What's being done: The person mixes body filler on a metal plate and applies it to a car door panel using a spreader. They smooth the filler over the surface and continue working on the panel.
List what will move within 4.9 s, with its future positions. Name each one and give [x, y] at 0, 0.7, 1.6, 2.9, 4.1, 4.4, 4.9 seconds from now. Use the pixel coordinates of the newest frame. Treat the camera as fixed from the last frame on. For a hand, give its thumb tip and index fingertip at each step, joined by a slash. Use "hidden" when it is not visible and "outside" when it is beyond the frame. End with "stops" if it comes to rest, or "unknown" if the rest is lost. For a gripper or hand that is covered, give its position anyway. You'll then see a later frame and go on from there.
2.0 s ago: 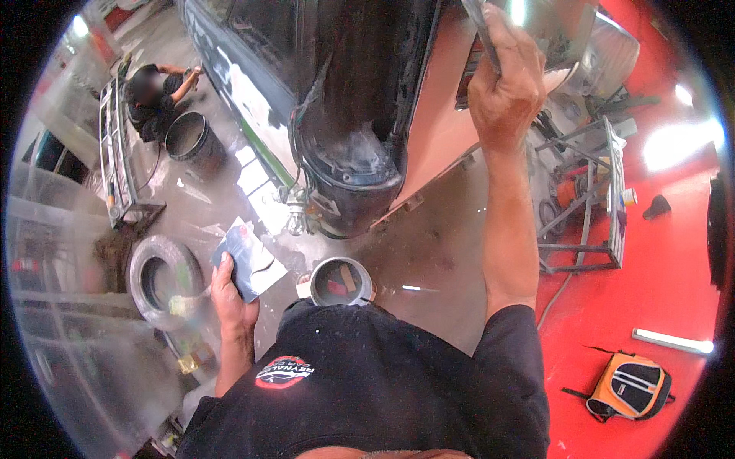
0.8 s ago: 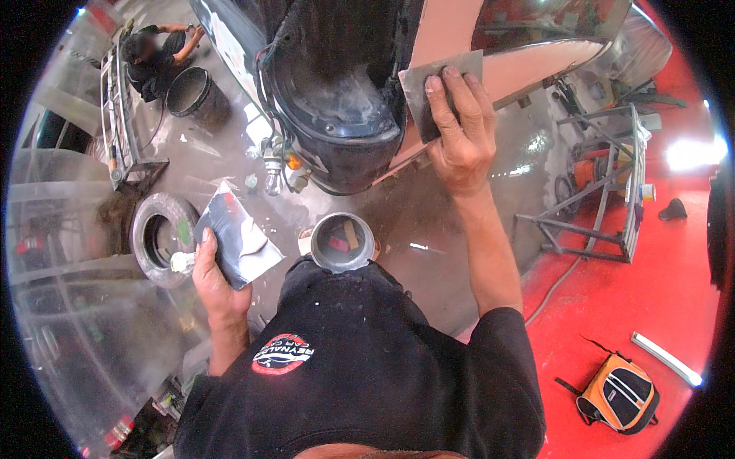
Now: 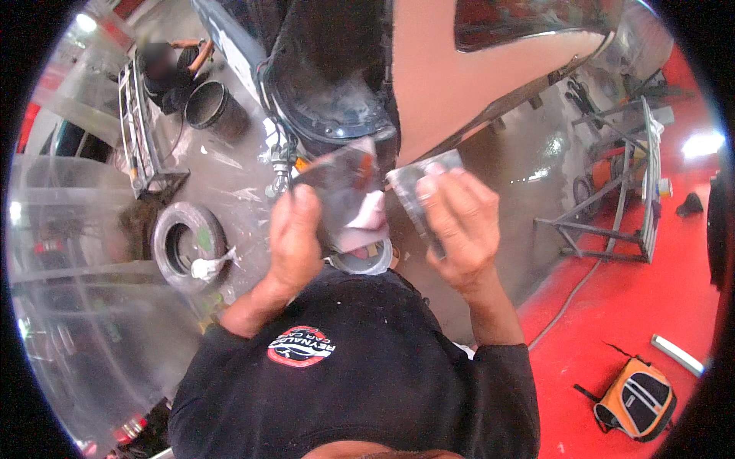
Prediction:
square metal mixing plate with filler: [342, 195] [385, 215] [311, 169] [318, 245] [327, 239] stops
metal filler spreader with black grip: [428, 193] [435, 223] [472, 203] [473, 78] [456, 88] [449, 81] [447, 86]
left hand: [305, 188]/[331, 161] [370, 189]/[388, 176] [274, 175]/[286, 145] [299, 232]/[308, 220] [313, 226]/[320, 213] stops
right hand: [424, 223]/[419, 186] [427, 265]/[423, 248] [461, 217]/[470, 192] [462, 97]/[460, 64] [443, 112]/[438, 82] [437, 104]/[430, 74] [435, 107]/[427, 79]

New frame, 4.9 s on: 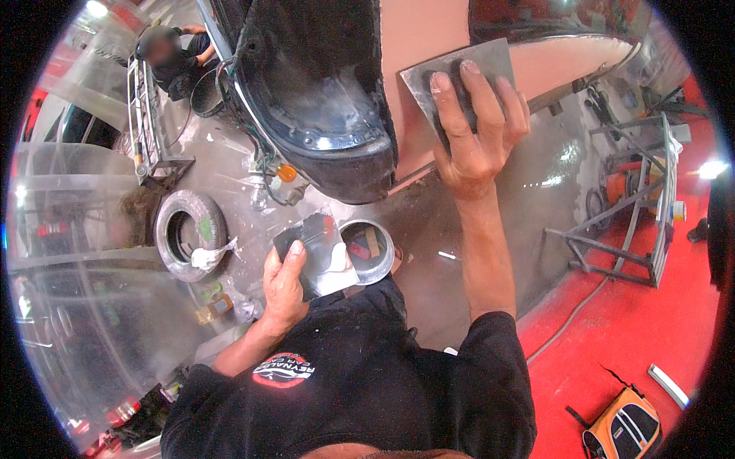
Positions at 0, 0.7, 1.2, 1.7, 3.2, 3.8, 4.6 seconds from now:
square metal mixing plate with filler: [315, 257] [316, 256] [317, 258] [316, 259] [328, 256] stops
metal filler spreader with black grip: [458, 90] [451, 119] [453, 105] [445, 126] [486, 103] [476, 85] [465, 107]
left hand: [299, 243]/[313, 225] [301, 242]/[312, 225] [301, 245]/[313, 228] [302, 245]/[314, 226] [314, 242]/[322, 225] [317, 243]/[325, 228] [318, 240]/[330, 225]
right hand: [442, 114]/[432, 81] [435, 147]/[425, 114] [443, 134]/[429, 93] [417, 154]/[416, 123] [467, 119]/[469, 92] [464, 101]/[468, 67] [442, 121]/[444, 95]

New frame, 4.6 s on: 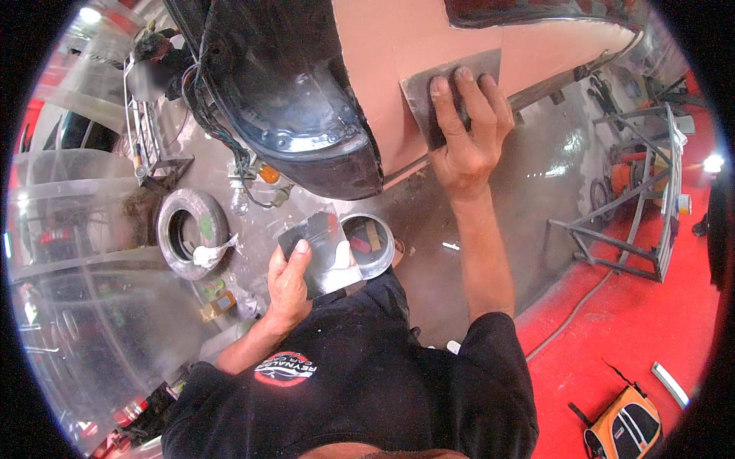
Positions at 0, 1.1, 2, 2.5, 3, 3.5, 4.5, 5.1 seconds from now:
square metal mixing plate with filler: [319, 255] [319, 256] [320, 267] [320, 258] [359, 251] [344, 232] [279, 251] [270, 247]
metal filler spreader with black grip: [452, 95] [429, 129] [500, 70] [485, 99] [405, 236] [392, 301] [493, 82] [546, 79]
left hand: [305, 240]/[318, 223] [304, 243]/[316, 228] [306, 256]/[315, 238] [305, 249]/[314, 232] [331, 244]/[350, 212] [332, 227]/[343, 211] [253, 230]/[277, 213] [244, 227]/[268, 212]
right hand: [429, 111]/[428, 84] [416, 153]/[404, 125] [488, 84]/[493, 49] [476, 117]/[475, 87] [403, 265]/[400, 228] [388, 327]/[371, 315] [504, 116]/[506, 73] [547, 106]/[540, 59]

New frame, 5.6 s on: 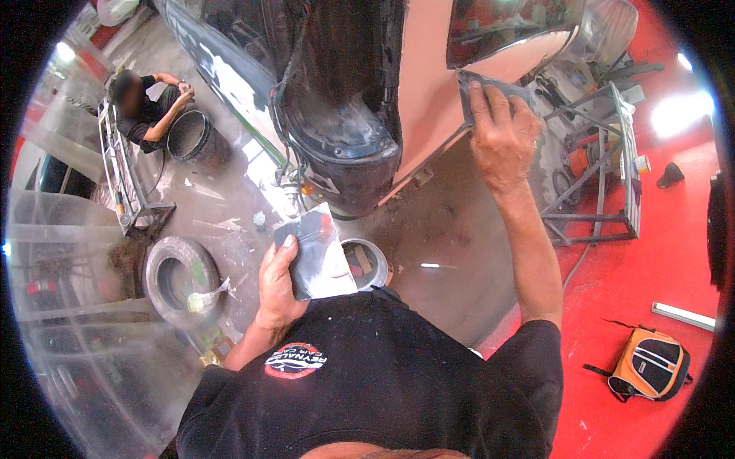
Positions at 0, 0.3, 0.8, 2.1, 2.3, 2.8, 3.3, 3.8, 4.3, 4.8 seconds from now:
square metal mixing plate with filler: [315, 252] [317, 253] [314, 255] [338, 230] [354, 210] [380, 218] [374, 225] [362, 218] [362, 201] [361, 240]
metal filler spreader with black grip: [490, 96] [467, 95] [456, 88] [486, 225] [421, 291] [417, 236] [401, 294] [507, 214] [446, 225] [480, 209]
left hand: [291, 237]/[309, 223] [293, 237]/[310, 224] [291, 240]/[308, 225] [313, 210]/[333, 195] [326, 191]/[345, 174] [375, 217]/[391, 190] [358, 204]/[371, 193] [338, 192]/[366, 175] [362, 205]/[365, 170] [347, 234]/[347, 214]
right hand: [489, 117]/[477, 84] [471, 120]/[467, 88] [462, 113]/[460, 81] [497, 224]/[494, 205] [431, 289]/[429, 283] [412, 272]/[404, 241] [394, 316]/[389, 308] [498, 223]/[511, 200] [433, 257]/[425, 233] [487, 219]/[490, 193]

